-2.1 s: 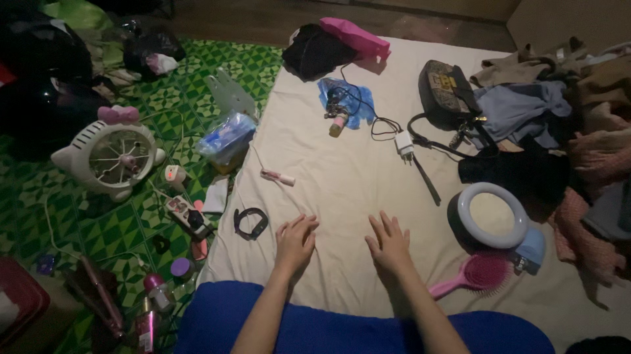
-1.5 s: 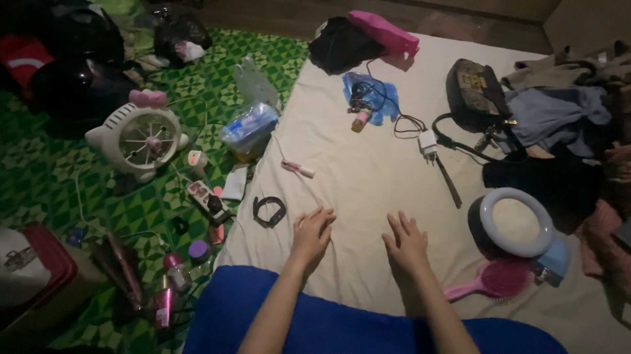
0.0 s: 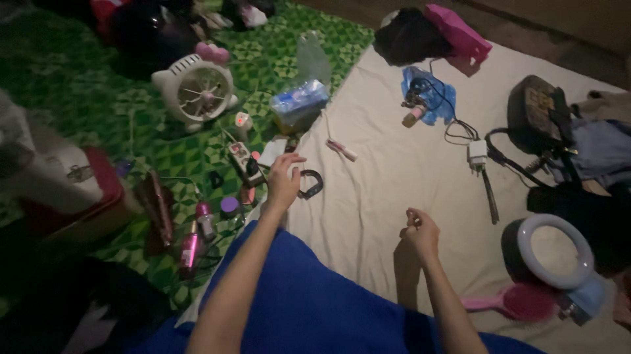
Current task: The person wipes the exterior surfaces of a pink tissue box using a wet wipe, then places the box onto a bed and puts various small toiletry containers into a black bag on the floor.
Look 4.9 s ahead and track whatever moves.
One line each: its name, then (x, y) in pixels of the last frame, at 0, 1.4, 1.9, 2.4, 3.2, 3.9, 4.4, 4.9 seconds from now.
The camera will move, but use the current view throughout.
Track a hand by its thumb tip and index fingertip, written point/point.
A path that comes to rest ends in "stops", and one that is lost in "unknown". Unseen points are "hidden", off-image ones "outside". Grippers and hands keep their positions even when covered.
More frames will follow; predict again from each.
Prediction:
pink slotted tissue box lid: hidden outside outside outside (490, 188) (485, 203) (489, 201) outside
pink tissue box base: hidden outside outside (203, 350) (443, 222) (443, 233) (438, 237) (438, 222)
left hand: (295, 169)/(302, 159) outside outside outside/(185, 305) (380, 213)/(388, 164) (403, 220)/(404, 171) (397, 219)/(400, 174) (398, 220)/(397, 168)
right hand: (410, 226)/(410, 210) (254, 206)/(257, 207) (301, 196)/(295, 190) (382, 223)/(373, 207) (427, 236)/(437, 212) (399, 230)/(404, 175) (401, 230)/(406, 178) (528, 177)/(597, 127)

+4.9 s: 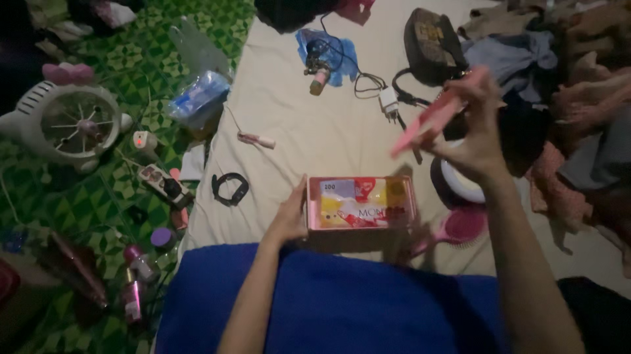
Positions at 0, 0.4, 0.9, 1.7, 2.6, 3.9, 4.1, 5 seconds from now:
pink slotted tissue box lid: (434, 118) (355, 137) (374, 136) stops
pink tissue box base: (360, 214) (355, 215) (355, 218) (358, 210) (351, 209) (351, 209) (351, 209) (395, 186)
yellow and red tissue pack: (363, 204) (363, 204) (360, 207) (364, 121) (374, 116) stops
blue wipes pack: hidden hidden hidden hidden hidden outside outside (351, 187)
white wipe sheet: hidden hidden hidden hidden hidden outside outside (434, 182)
left hand: (322, 226)/(303, 175) (319, 226)/(299, 178) (320, 225)/(300, 179) (314, 219)/(300, 180) (295, 220)/(293, 177) outside outside (368, 210)/(386, 149)
right hand: (409, 152)/(444, 88) (367, 169)/(393, 137) (381, 223)/(382, 210) (390, 124)/(397, 121) (343, 209)/(339, 196) outside outside (427, 201)/(420, 195)

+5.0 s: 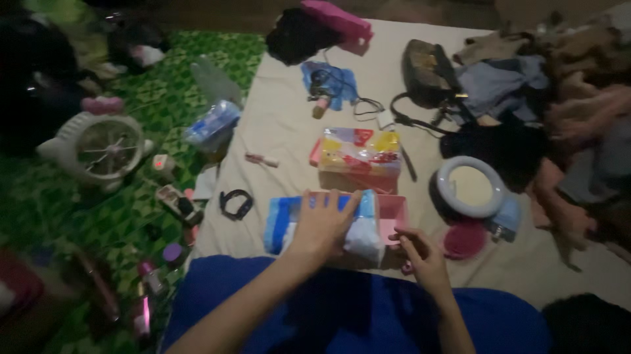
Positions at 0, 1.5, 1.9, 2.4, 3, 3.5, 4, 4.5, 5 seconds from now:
pink tissue box base: (380, 220) (346, 221) (347, 222) (351, 221) (350, 222) (352, 224) (350, 222) (346, 220) (349, 215)
blue wipes pack: (323, 224) (342, 210) (343, 209) (344, 208) (346, 215) (346, 214) (345, 213) (341, 211) (343, 207)
white wipe sheet: (353, 241) (352, 197) stops
left hand: (341, 248)/(357, 189) (315, 229)/(328, 216) (310, 230)/(320, 213) (306, 235)/(318, 216) (329, 214)/(325, 212) (324, 233)/(325, 218) (329, 230)/(330, 227) (324, 210)/(325, 198) (324, 217)/(325, 207)
right hand: (404, 240)/(398, 232) (386, 241)/(391, 222) (405, 233)/(400, 223) (415, 242)/(412, 232) (407, 218)/(399, 205) (403, 218)/(399, 202) (406, 227)/(403, 210) (403, 231)/(399, 215) (405, 225)/(407, 202)

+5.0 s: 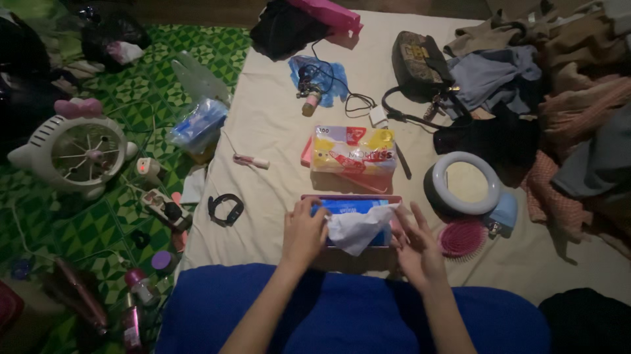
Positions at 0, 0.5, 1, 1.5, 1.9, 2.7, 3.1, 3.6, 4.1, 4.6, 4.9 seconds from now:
pink slotted tissue box lid: (350, 176) (350, 176) (350, 176) (350, 176) (350, 176) (379, 157) (389, 170) (369, 198) (364, 191) (363, 227) (331, 232)
pink tissue box base: (350, 223) (350, 223) (350, 223) (359, 225) (363, 230) (371, 225) (374, 235) stops
yellow and red tissue pack: (353, 150) (353, 150) (353, 150) (359, 149) (299, 114) (289, 116) stops
blue wipes pack: (347, 218) (348, 216) (364, 223) stops
white wipe sheet: (357, 226) (367, 219) (366, 234) (366, 234) (366, 234) (365, 237) (369, 242) (365, 241) (537, 282) (395, 248) (371, 244)
left hand: (327, 224)/(328, 214) (356, 238)/(352, 226) (334, 186)/(325, 168) (319, 165)/(324, 156) (285, 149)/(277, 127) (342, 158)/(345, 148) (342, 145)/(345, 137) (330, 177)/(333, 174) (322, 178)/(331, 176) (317, 229)/(328, 218) (279, 214)/(321, 196)
right hand: (412, 229)/(413, 205) (418, 228)/(429, 200) (414, 254)/(411, 248) (411, 243)/(412, 236) (405, 240)/(409, 237) (404, 239)/(406, 234) (406, 242)/(413, 235) (398, 255)/(397, 234) (600, 288)/(625, 275) (397, 237)/(400, 222) (359, 241)/(369, 216)

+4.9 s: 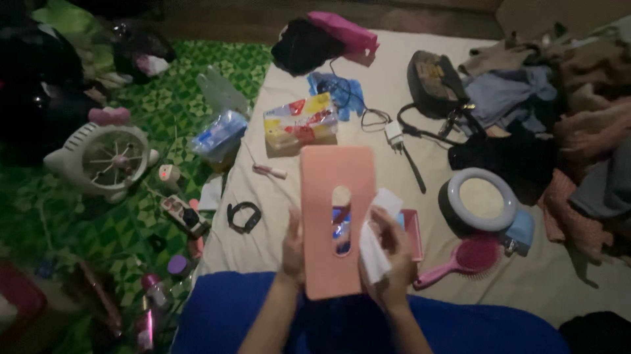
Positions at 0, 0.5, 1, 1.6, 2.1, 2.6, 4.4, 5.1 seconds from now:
pink slotted tissue box lid: (340, 221) (336, 218) (314, 245) (317, 263) (324, 252) (324, 247) (322, 240) (316, 260)
white wipe sheet: (378, 239) (397, 221) (319, 188) (310, 207) (343, 199) (351, 213) (318, 211) (328, 202)
left hand: (286, 210)/(328, 195) (293, 201)/(335, 184) (285, 217)/(305, 191) (298, 220)/(307, 199) (305, 236)/(326, 226) (289, 219)/(323, 204) (305, 263)/(320, 244) (288, 232)/(316, 220)
right hand: (364, 241)/(374, 216) (418, 213)/(444, 190) (291, 202)/(294, 172) (279, 218)/(286, 185) (319, 200)/(320, 175) (340, 227)/(346, 201) (285, 238)/(289, 205) (313, 213)/(312, 186)

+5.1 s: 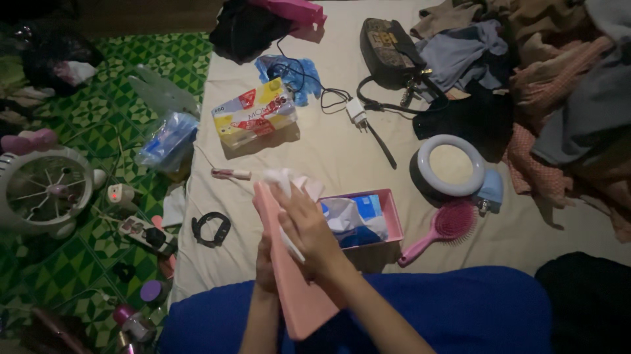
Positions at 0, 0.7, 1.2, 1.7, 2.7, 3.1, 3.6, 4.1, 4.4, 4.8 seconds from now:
pink slotted tissue box lid: (294, 261) (286, 236) (290, 216) (316, 221) (323, 267) (279, 263) (303, 265) (308, 258) (300, 236) (296, 230)
white wipe sheet: (294, 202) (319, 240) (304, 265) (307, 222) (339, 209) (384, 218) (392, 226) (328, 209) (325, 263) (357, 276)
left hand: (264, 235)/(292, 217) (242, 213)/(277, 186) (249, 196)/(276, 170) (292, 227)/(313, 204) (299, 260)/(306, 227) (230, 252)/(258, 221) (257, 241)/(291, 220) (264, 224)/(305, 207) (260, 204)/(304, 188) (235, 227)/(257, 192)
right hand: (282, 214)/(277, 185) (311, 265)/(311, 234) (303, 298)/(292, 267) (280, 252)/(291, 209) (331, 197)/(326, 183) (357, 214)/(358, 197) (377, 214)/(379, 193) (339, 235)/(325, 208) (344, 285)/(327, 265) (364, 281)/(362, 260)

